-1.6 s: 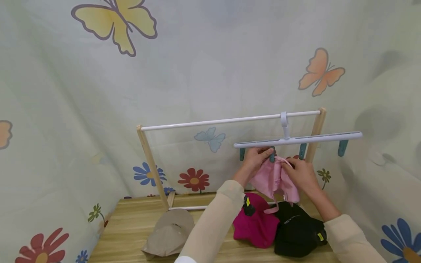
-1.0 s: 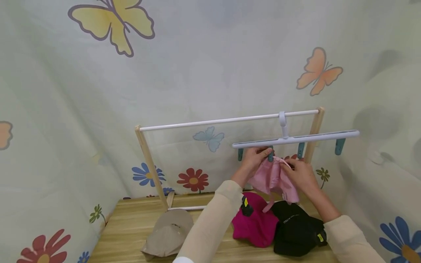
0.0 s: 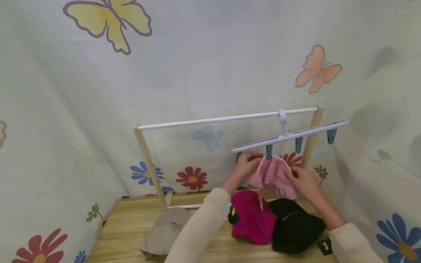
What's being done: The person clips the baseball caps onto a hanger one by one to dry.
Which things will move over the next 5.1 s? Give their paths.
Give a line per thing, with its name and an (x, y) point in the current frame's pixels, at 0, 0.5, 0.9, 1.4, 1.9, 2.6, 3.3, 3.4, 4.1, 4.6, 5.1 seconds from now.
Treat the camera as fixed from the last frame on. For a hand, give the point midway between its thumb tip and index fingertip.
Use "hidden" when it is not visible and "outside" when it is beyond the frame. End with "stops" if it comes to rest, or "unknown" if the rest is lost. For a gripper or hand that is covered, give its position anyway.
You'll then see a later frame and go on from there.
left hand: (264, 156) (255, 167) (247, 180) (243, 192) (241, 204) (237, 216) (234, 220) (234, 221) (229, 221) (223, 222) (222, 223)
right hand: (286, 170) (288, 178) (290, 189) (281, 199) (273, 206) (266, 213) (259, 215) (258, 215) (251, 214) (246, 216) (244, 217)

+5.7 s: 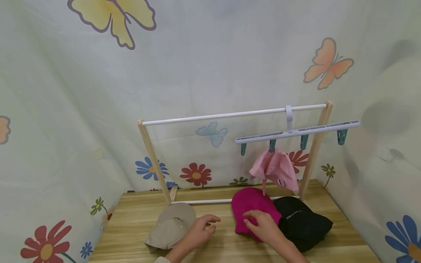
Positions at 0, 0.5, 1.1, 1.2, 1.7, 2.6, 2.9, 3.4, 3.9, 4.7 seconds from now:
left hand: (222, 221) (220, 220) (214, 218) (211, 217) (204, 216) (199, 218) (197, 219) (193, 219) (187, 220) (179, 222)
right hand: (246, 216) (241, 216) (236, 215) (235, 216) (227, 218) (213, 224) (210, 226) (203, 227) (198, 229) (192, 228)

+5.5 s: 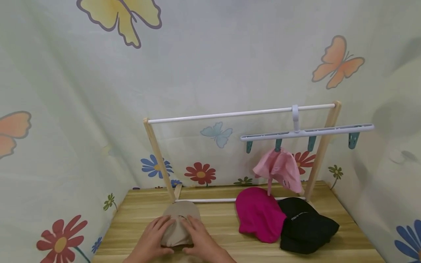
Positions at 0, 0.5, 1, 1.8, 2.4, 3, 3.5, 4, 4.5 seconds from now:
left hand: (179, 232) (174, 231) (173, 230) (170, 227) (172, 229) (169, 229) stops
right hand: (185, 231) (180, 235) (185, 229) (186, 227) (186, 226) (188, 225) (187, 222) stops

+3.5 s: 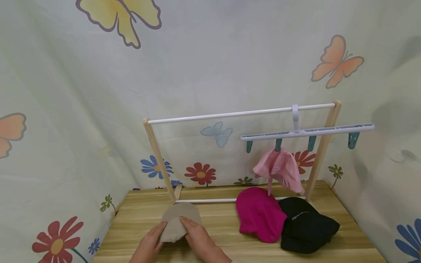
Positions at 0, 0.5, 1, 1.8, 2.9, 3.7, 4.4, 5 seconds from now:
left hand: (170, 227) (170, 228) (170, 227) (169, 226) (170, 219) (171, 215) (174, 211) (175, 209)
right hand: (188, 222) (188, 222) (189, 221) (190, 220) (193, 214) (194, 211) (198, 207) (198, 209)

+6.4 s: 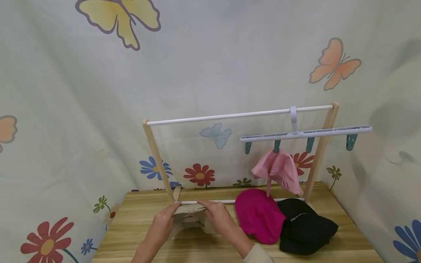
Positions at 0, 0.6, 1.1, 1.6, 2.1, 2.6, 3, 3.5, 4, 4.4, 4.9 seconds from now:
beige baseball cap: (189, 218) (193, 217) (195, 217) (197, 215) (200, 215) (204, 212) (207, 210) (210, 208) (213, 207) (216, 205) (218, 204)
left hand: (181, 205) (182, 204) (183, 203) (186, 203) (188, 202) (192, 199) (197, 197) (199, 195) (203, 193) (206, 192) (208, 191)
right hand: (204, 203) (207, 201) (208, 201) (211, 201) (213, 199) (217, 197) (221, 194) (223, 193) (226, 192) (229, 190) (231, 190)

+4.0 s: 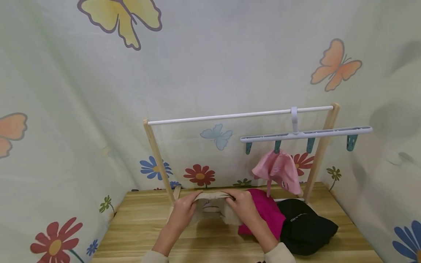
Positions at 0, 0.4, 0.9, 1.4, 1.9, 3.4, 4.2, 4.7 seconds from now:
beige baseball cap: (213, 207) (216, 205) (218, 204) (221, 203) (223, 201) (229, 196) (233, 194) (236, 192)
left hand: (204, 193) (207, 192) (209, 191) (211, 189) (213, 188) (220, 181) (224, 179) (226, 177)
right hand: (226, 192) (229, 190) (231, 190) (234, 188) (236, 187) (242, 182) (246, 180) (248, 179)

